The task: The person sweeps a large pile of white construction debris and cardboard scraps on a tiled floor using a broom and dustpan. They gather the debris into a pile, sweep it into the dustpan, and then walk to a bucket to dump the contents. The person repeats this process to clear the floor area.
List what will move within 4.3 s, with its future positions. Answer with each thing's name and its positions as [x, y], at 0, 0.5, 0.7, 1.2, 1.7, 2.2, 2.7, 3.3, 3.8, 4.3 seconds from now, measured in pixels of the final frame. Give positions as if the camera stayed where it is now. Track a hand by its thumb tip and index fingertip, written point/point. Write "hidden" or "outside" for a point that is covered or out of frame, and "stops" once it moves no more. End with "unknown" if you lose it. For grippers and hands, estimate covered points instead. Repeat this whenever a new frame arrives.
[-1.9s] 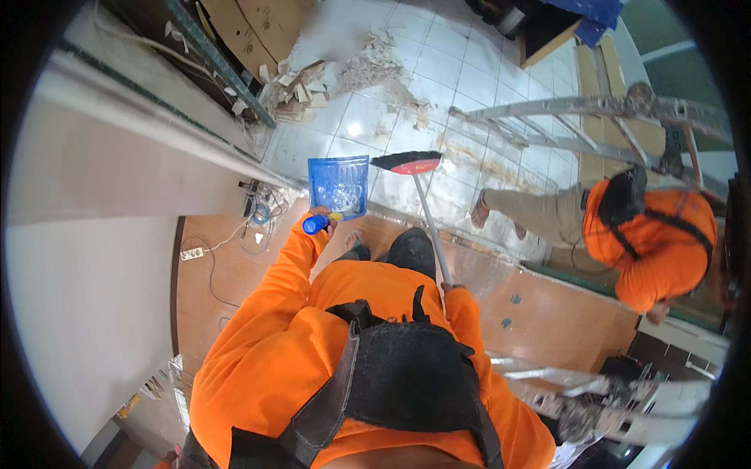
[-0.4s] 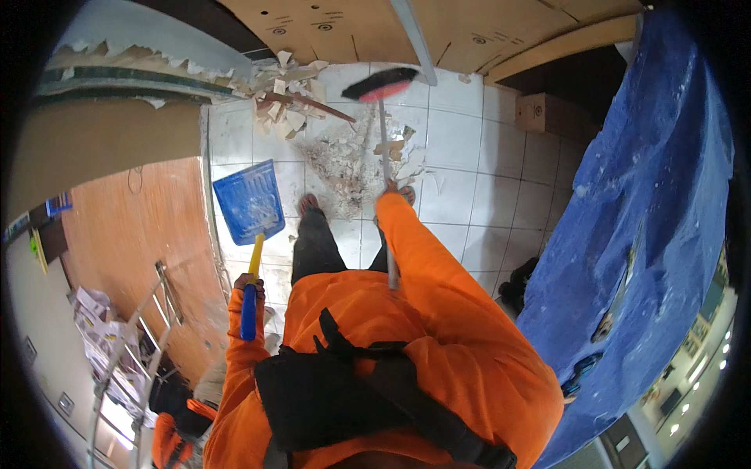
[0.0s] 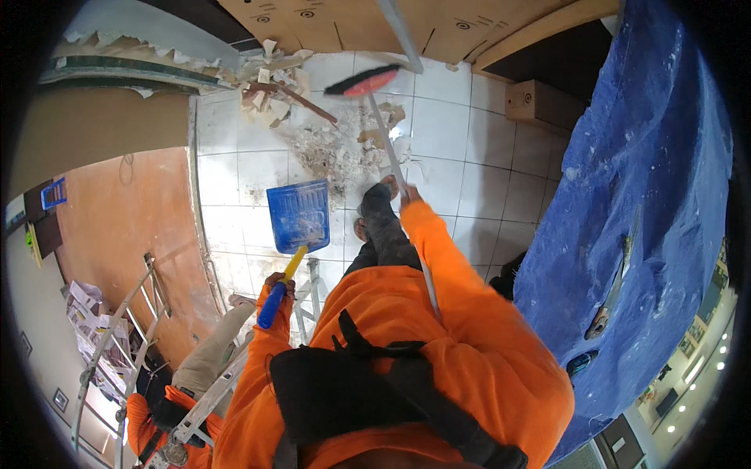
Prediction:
red broom with black bristles and grey handle: [368, 87] [416, 140] [467, 113] [459, 121] [476, 122] [514, 166] [489, 174] [435, 125] [370, 164] [506, 194]
blue dustpan with yellow and blue handle: [299, 219] [307, 234] [308, 240] [308, 235] [322, 218] [312, 214] [306, 229] [319, 221] [306, 250] [307, 263]
pile of white debris and cardboard scraps: [338, 150] [338, 150] [338, 150] [338, 150] [338, 150] [338, 150] [338, 150] [338, 150] [336, 165] [337, 176]
left hand: [279, 274]/[283, 275] [296, 295]/[298, 292] [302, 303]/[302, 298] [292, 294]/[295, 291] [292, 279]/[296, 282] [282, 283]/[285, 292] [287, 287]/[289, 291] [308, 285]/[313, 290] [315, 300]/[319, 300] [309, 314]/[312, 315]
right hand: [406, 198]/[407, 188] [442, 252]/[444, 244] [463, 217]/[466, 211] [459, 209]/[461, 205] [455, 209]/[456, 206] [503, 255]/[499, 254] [463, 276]/[469, 270] [459, 248]/[465, 234] [459, 305]/[466, 283] [548, 282]/[553, 280]

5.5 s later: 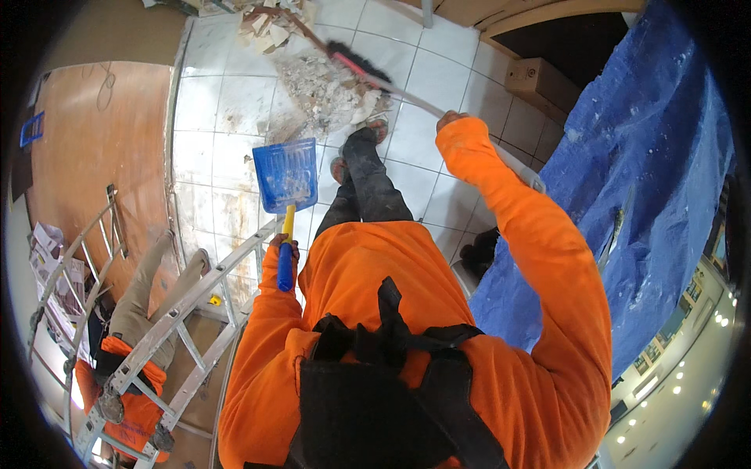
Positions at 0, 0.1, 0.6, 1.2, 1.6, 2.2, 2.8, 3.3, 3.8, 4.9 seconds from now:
red broom with black bristles and grey handle: [358, 72] [336, 75] [501, 140] [471, 149] [467, 186] [486, 234] [431, 259] [429, 293] [440, 237] [317, 95]
blue dustpan with yellow and blue handle: [286, 178] [285, 183] [297, 166] [273, 148] [289, 155] [267, 170] [304, 175] [324, 203] [316, 202] [274, 195]
brown wooden strip: [310, 34] [286, 42] [283, 56] stops
pile of white debris and cardboard scraps: [329, 91] [319, 93] [330, 93] [330, 93] [330, 93] [330, 93] [330, 93] [330, 93] [330, 93] [299, 93]
left hand: [285, 235]/[289, 239] [282, 236]/[284, 238] [271, 227]/[275, 232] [242, 214]/[245, 220] [244, 212]/[248, 219] [218, 229]/[222, 237] [250, 218]/[250, 225] [261, 235]/[259, 240] [266, 242]/[266, 244] [292, 242]/[300, 245]
right hand: [449, 138]/[450, 128] [471, 148]/[476, 138] [553, 267]/[554, 271] [496, 258]/[499, 263] [485, 325]/[485, 326] [465, 312]/[470, 307] [414, 381]/[413, 381] [392, 371]/[397, 366] [441, 352]/[442, 349] [521, 163]/[524, 161]

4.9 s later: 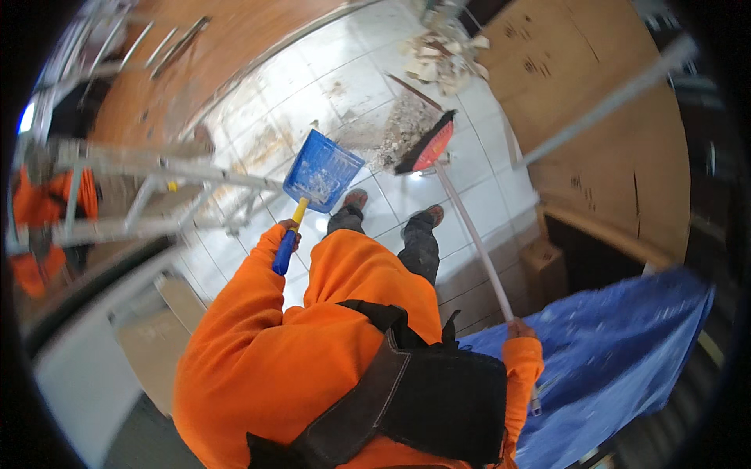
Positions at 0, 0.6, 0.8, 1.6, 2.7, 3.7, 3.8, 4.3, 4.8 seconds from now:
red broom with black bristles and grey handle: [434, 151] [287, 133] [276, 145] [336, 184] [373, 183] [340, 32] [307, 33] [394, 51] [393, 41]
blue dustpan with yellow and blue handle: [320, 175] [360, 265] [376, 277] [376, 269] [384, 269] [409, 240] [420, 228] [439, 220] [427, 190]
left hand: [296, 221]/[297, 228] [382, 307]/[390, 307] [404, 319]/[413, 318] [410, 306]/[420, 306] [403, 306]/[412, 307] [441, 283]/[451, 280] [456, 281]/[466, 278] [475, 266]/[482, 262] [463, 249]/[471, 245]
right hand: [513, 318]/[513, 319] [433, 184]/[424, 176] [418, 171]/[412, 164] [489, 199]/[489, 196] [493, 211]/[485, 199] [459, 69]/[450, 63] [401, 51]/[397, 50] [502, 82]/[495, 80] [495, 90]/[486, 84]

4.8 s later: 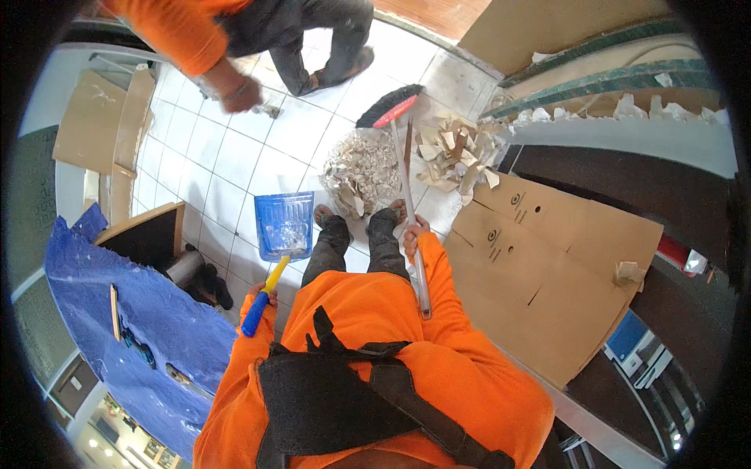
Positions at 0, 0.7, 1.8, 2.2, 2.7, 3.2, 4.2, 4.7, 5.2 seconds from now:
red broom with black bristles and grey handle: [394, 114] [354, 88] [338, 31] [327, 11] [421, 20] [441, 9] [457, 8] [453, 9] [454, 18]
blue dustpan with yellow and blue handle: [285, 227] [250, 199] [217, 155] [245, 108] [279, 40] [308, 8] [304, 0] stops
left hand: [260, 285]/[269, 288] [228, 248]/[236, 252] [191, 196]/[194, 203] [200, 153]/[202, 159] [222, 69]/[223, 78] [242, 18]/[243, 24] [250, 1]/[249, 10] stops
right hand: [408, 227]/[414, 215] [365, 188]/[376, 179] [355, 89]/[356, 94] [320, 102]/[338, 98] [397, 83]/[409, 90] [389, 65]/[401, 72] [412, 57]/[415, 60] [413, 58]/[415, 60] [416, 70]/[419, 71]

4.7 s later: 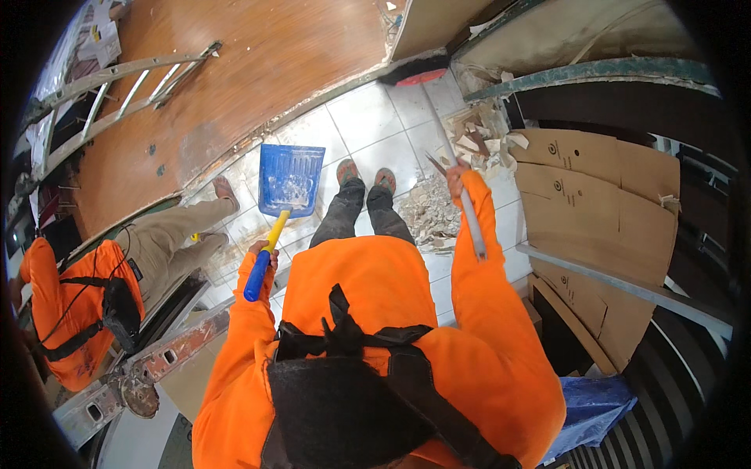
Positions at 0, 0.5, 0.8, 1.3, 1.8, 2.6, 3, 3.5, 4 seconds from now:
red broom with black bristles and grey handle: [420, 77] [423, 80] [423, 62] [431, 73] [422, 76] [424, 75] [425, 78] [425, 84] [420, 89]
blue dustpan with yellow and blue handle: [290, 183] [291, 191] [292, 185] [296, 183] [295, 187] [291, 183] [299, 180] [298, 184] [308, 174]
right hand: [452, 168]/[451, 164] [456, 167]/[454, 162] [460, 169]/[460, 169] [458, 153]/[458, 156] [451, 168]/[451, 159] [452, 153]/[448, 148] [452, 160]/[448, 154] [463, 167]/[462, 168] [448, 208]/[451, 193]

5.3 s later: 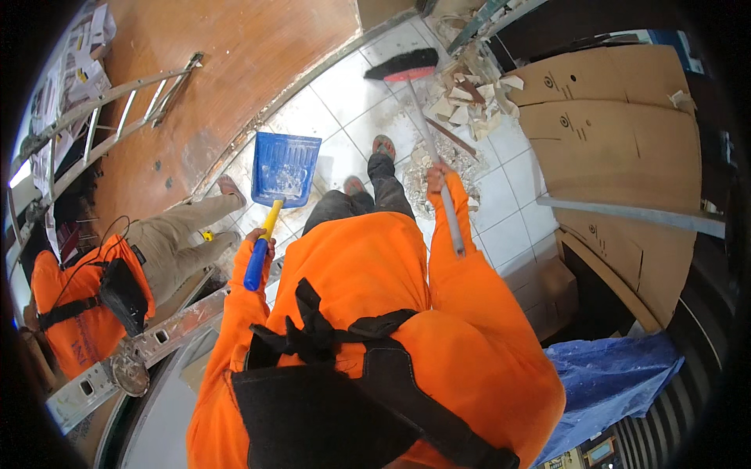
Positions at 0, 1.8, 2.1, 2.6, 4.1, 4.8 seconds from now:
red broom with black bristles and grey handle: [408, 74] [424, 208] [446, 222] [505, 231] [412, 225] [393, 232]
blue dustpan with yellow and blue handle: [284, 172] [335, 210] [370, 228] [372, 231] [382, 227] [372, 235]
brown wooden strip: [452, 137] [452, 137] [452, 137] [452, 137] [372, 172] [354, 192]
pile of white debris and cardboard scraps: [434, 174] [434, 174] [434, 174] [455, 237] [406, 234] [401, 244]
left hand: [261, 230]/[266, 233] [313, 258]/[315, 261] [339, 266]/[339, 275] [345, 271]/[343, 272] [379, 244]/[383, 239] [368, 256]/[368, 260]
right hand: [436, 162]/[436, 163] [433, 303]/[438, 290] [440, 339]/[445, 324] [527, 342]/[530, 344] [469, 323]/[477, 324] [468, 347]/[475, 349]

